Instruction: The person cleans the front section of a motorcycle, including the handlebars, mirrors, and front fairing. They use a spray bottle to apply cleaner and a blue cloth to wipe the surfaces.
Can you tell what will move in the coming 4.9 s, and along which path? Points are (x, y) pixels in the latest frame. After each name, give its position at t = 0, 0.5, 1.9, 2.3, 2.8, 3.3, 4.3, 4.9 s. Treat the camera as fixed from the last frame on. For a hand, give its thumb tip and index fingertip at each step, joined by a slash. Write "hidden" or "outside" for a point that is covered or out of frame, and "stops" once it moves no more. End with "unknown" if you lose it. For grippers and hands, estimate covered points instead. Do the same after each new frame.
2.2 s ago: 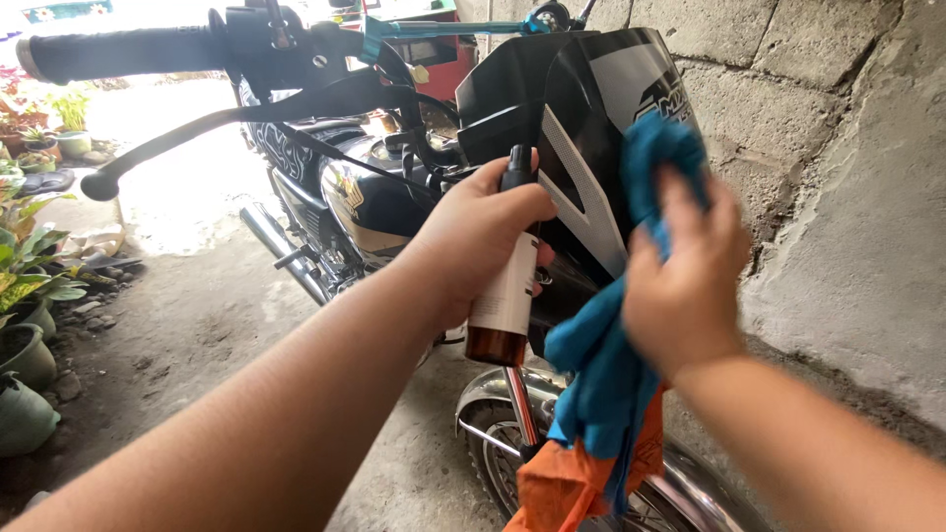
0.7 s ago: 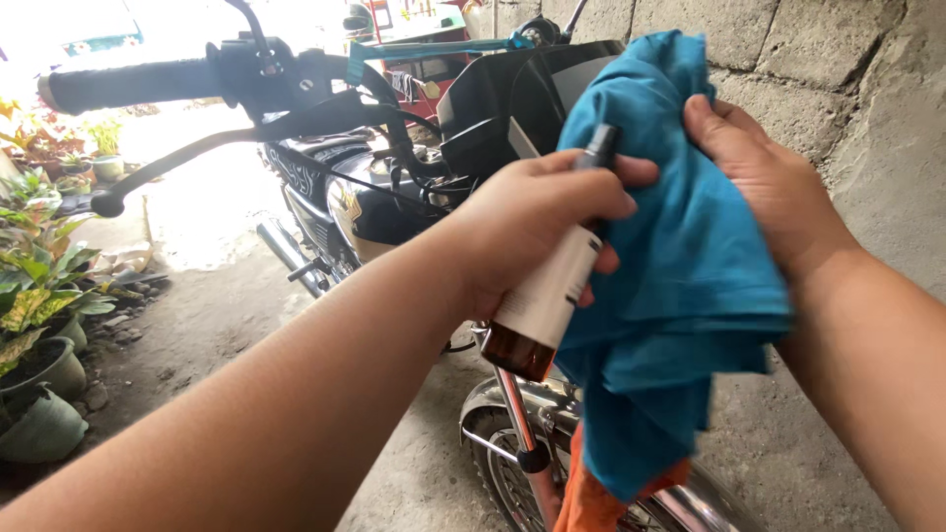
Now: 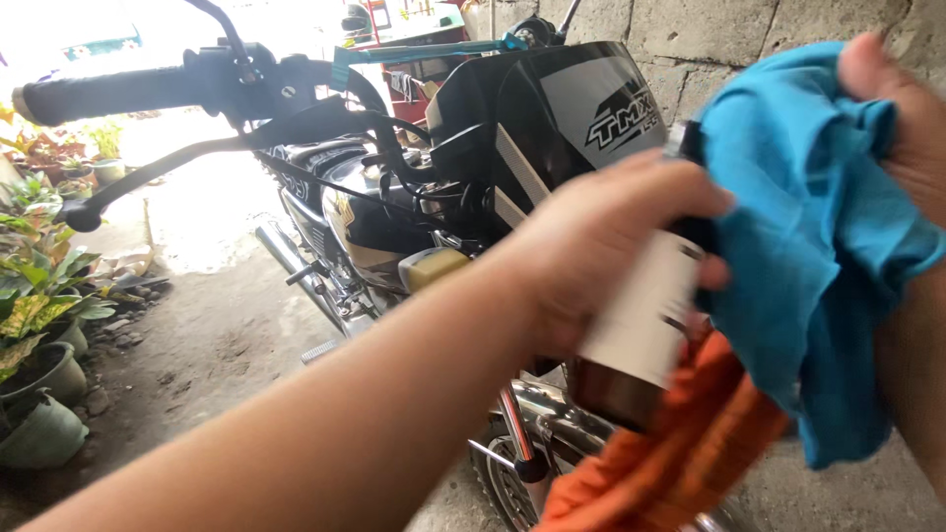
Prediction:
amber spray bottle with white label: (647, 296) (480, 251) (491, 226) (503, 222) (517, 238) (516, 114) (481, 179) (491, 222)
blue and orange cloth: (783, 273) (724, 250) (635, 335) (638, 334) (640, 347) (641, 412) (631, 285) (619, 290)
left hand: (720, 203)/(715, 197) (520, 176)/(535, 147) (537, 144)/(525, 92) (548, 121)/(542, 68) (572, 189)/(560, 109) (553, 96)/(583, 25) (518, 115)/(465, 64) (498, 132)/(507, 144)
right hand: (711, 180)/(700, 153) (702, 130)/(759, 40) (612, 334)/(659, 224) (616, 332)/(658, 218) (617, 340)/(657, 230) (620, 396)/(638, 285) (599, 254)/(607, 154) (561, 295)/(560, 194)

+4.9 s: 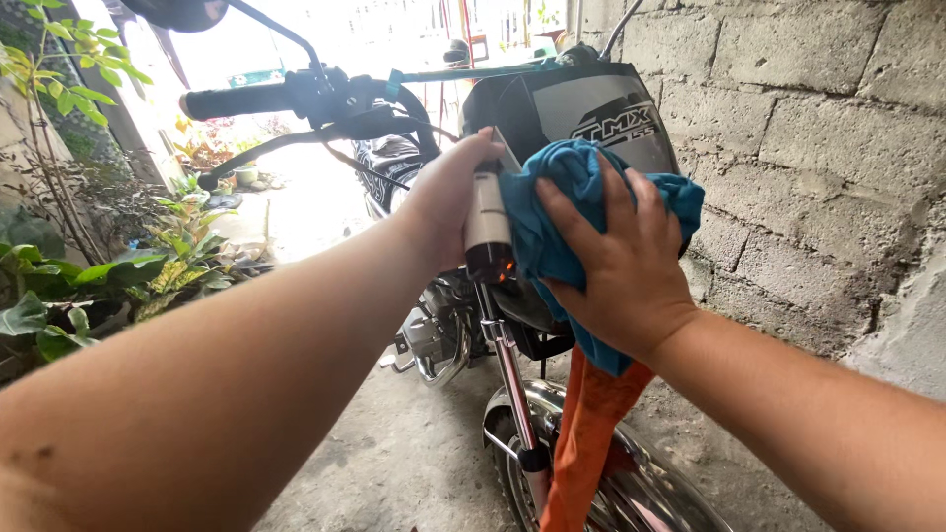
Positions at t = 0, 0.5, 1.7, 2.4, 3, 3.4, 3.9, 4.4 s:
amber spray bottle with white label: (488, 214) (476, 243) (470, 269) (445, 269) (435, 275) (440, 265) (453, 269) (470, 279)
blue and orange cloth: (594, 281) (571, 195) (568, 247) (579, 328) (580, 349) (574, 327) (601, 384) (547, 357)
left hand: (492, 136)/(507, 148) (489, 180)/(487, 161) (491, 208)/(495, 206) (472, 224)/(496, 200) (475, 234)/(504, 212) (483, 225)/(505, 202) (492, 229)/(514, 194) (501, 246)/(512, 186)
right hand: (547, 284)/(537, 189) (516, 159)/(535, 48) (541, 230)/(517, 133) (567, 348)/(504, 317) (578, 371)/(514, 343) (554, 341)/(492, 309) (579, 390)/(533, 355) (510, 340)/(505, 332)

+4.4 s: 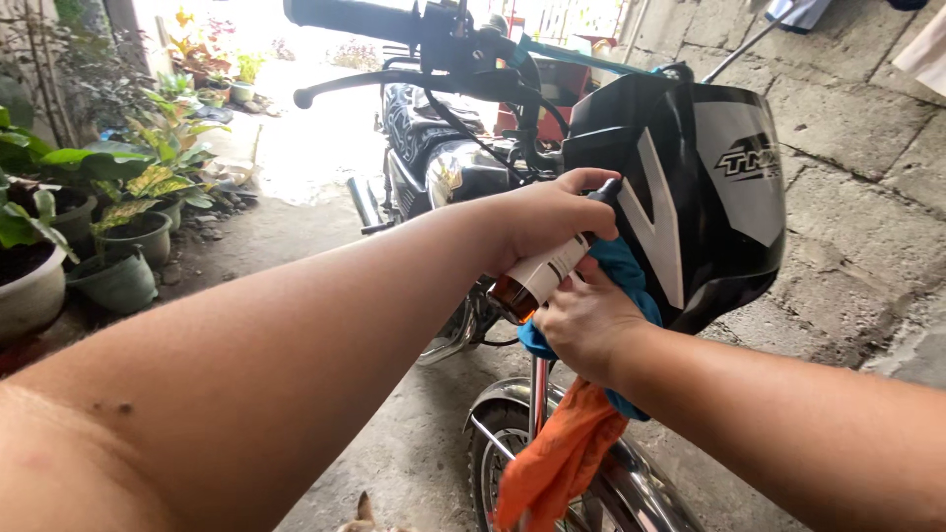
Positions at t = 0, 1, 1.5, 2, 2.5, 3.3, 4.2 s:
amber spray bottle with white label: (553, 260) (549, 264) (545, 263) (525, 249) (531, 253) (533, 263) (536, 270)
blue and orange cloth: (594, 355) (629, 381) (585, 366) (655, 308) (657, 228) (658, 225) (663, 262)
left hand: (609, 235)/(616, 181) (611, 243)/(622, 190) (606, 241)/(615, 184) (586, 222)/(613, 181) (591, 228)/(599, 177) (594, 238)/(607, 193) (595, 245)/(606, 188)
right hand: (562, 330)/(552, 321) (597, 364)/(564, 327) (564, 354)/(537, 314) (654, 275)/(673, 186) (622, 170)/(641, 83) (638, 169)/(684, 80) (634, 226)/(665, 129)

